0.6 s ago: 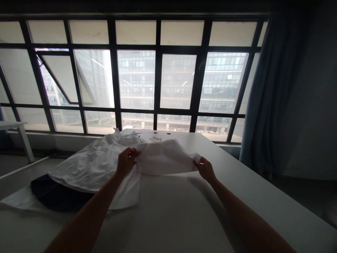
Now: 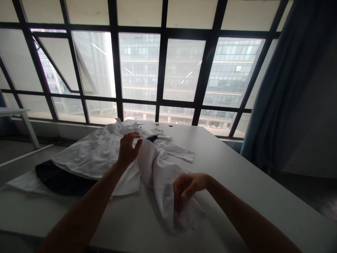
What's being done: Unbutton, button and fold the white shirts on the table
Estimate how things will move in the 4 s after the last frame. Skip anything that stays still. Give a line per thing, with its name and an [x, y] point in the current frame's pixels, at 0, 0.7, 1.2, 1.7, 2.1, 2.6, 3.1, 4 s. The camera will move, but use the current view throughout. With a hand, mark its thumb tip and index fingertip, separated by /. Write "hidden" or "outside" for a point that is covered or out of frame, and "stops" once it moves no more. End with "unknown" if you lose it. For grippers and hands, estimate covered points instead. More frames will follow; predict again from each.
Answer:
white long-sleeved button-up shirt: [167, 184] [181, 201] [160, 215] [159, 211] [159, 214] [157, 210] [169, 194] [168, 193]
left hand: [141, 140]/[141, 139] [156, 160]/[159, 162] [139, 163]/[143, 161] [148, 167]/[141, 167] [150, 166]/[147, 168] [153, 150]/[149, 154] [144, 144]/[141, 149] [146, 153]/[144, 153]
right hand: [181, 192]/[180, 191] [184, 170]/[179, 171] [166, 181]/[165, 182] [180, 167]/[182, 170] [183, 167]/[181, 169] [171, 170]/[174, 173] [195, 158]/[196, 158] unknown

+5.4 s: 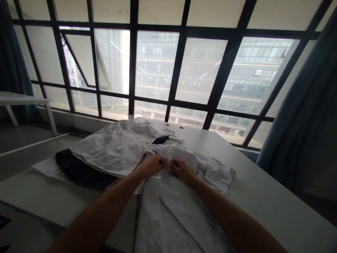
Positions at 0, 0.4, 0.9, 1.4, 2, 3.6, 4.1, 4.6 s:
white long-sleeved button-up shirt: [176, 207] [176, 213] [176, 212] [178, 212] [177, 210] [183, 188] [136, 139] [128, 142]
left hand: [165, 166]/[163, 165] [165, 166]/[167, 168] [168, 177]/[169, 177] [172, 171]/[170, 176] [167, 158]/[166, 163] [162, 159]/[165, 153] unknown
right hand: [169, 163]/[171, 168] [170, 166]/[171, 169] [179, 154]/[179, 154] [175, 168]/[175, 167] [171, 160]/[172, 165] [211, 169]/[209, 169] [201, 130]/[199, 130] [172, 149]/[175, 143]

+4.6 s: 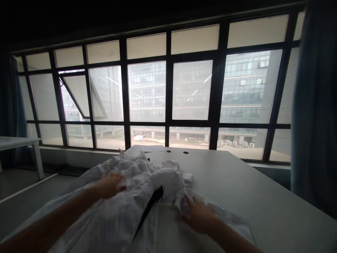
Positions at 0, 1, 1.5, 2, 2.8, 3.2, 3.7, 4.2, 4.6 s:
white long-sleeved button-up shirt: [108, 207] [96, 207] [96, 207] [96, 207] [96, 207] [96, 207] [96, 207] [94, 204] [92, 205]
right hand: [181, 212]/[183, 193] [208, 201]/[208, 192] outside outside outside outside outside outside outside

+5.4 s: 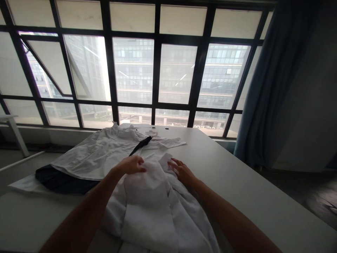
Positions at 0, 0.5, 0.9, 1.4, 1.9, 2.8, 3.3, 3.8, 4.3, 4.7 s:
white long-sleeved button-up shirt: [157, 207] [158, 202] [161, 192] [162, 193] [167, 192] [170, 209] [171, 199] [170, 198] [165, 181] [167, 176]
left hand: [148, 171]/[144, 165] [136, 160]/[136, 159] [126, 153]/[126, 150] [152, 188]/[153, 180] [93, 142]/[94, 142] [149, 194]/[152, 193] [156, 160]/[152, 161] [147, 153]/[148, 152] [151, 137]/[145, 137] [157, 143]/[154, 137]
right hand: [174, 170]/[168, 163] [190, 163]/[185, 162] [214, 160]/[213, 157] [184, 174]/[185, 162] [199, 178]/[199, 164] [187, 174]/[194, 177] [181, 166]/[180, 164] [188, 158]/[187, 158] [190, 136]/[188, 136] [175, 147]/[176, 138]

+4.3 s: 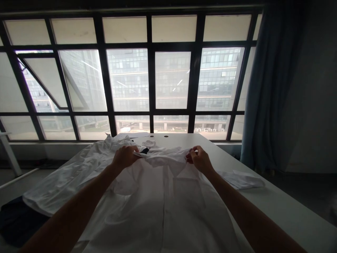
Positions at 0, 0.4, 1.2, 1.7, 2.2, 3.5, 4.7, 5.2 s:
white long-sleeved button-up shirt: [164, 207] [167, 197] [167, 196] [166, 192] [165, 200] [166, 212] [171, 229] [178, 225]
left hand: [143, 153]/[137, 153] [153, 158]/[149, 150] [158, 245]/[150, 233] [155, 247]/[154, 233] [163, 248]/[158, 242] [145, 210]/[146, 204] [132, 182]/[133, 177] [112, 181]/[112, 182]
right hand: [190, 148]/[188, 148] [174, 161]/[175, 150] [176, 196]/[184, 211] [181, 207]/[180, 213] [183, 240]/[179, 239] [199, 202]/[196, 193] [206, 181]/[203, 170] [215, 176]/[220, 177]

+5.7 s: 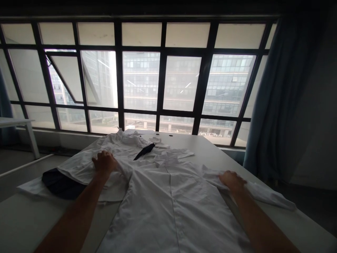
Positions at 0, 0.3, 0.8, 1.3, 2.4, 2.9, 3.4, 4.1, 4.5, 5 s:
white long-sleeved button-up shirt: [172, 207] [173, 212] [174, 210] [174, 208] [171, 191] [171, 199] stops
left hand: [114, 157]/[113, 156] [149, 176]/[148, 170] [147, 176]/[144, 168] [149, 173]/[145, 171] [164, 166]/[164, 164] [164, 167]/[161, 163] [160, 161]/[161, 162] [163, 165]/[162, 162] [160, 159]/[162, 158] [165, 165]/[165, 165]
right hand: [218, 172]/[223, 171] [198, 176]/[199, 170] [203, 174]/[207, 170] [197, 171]/[200, 167] [169, 165]/[166, 161] [167, 166]/[169, 169] [166, 166]/[168, 166] [167, 163]/[169, 166] [169, 166]/[168, 166] [168, 167]/[168, 165]

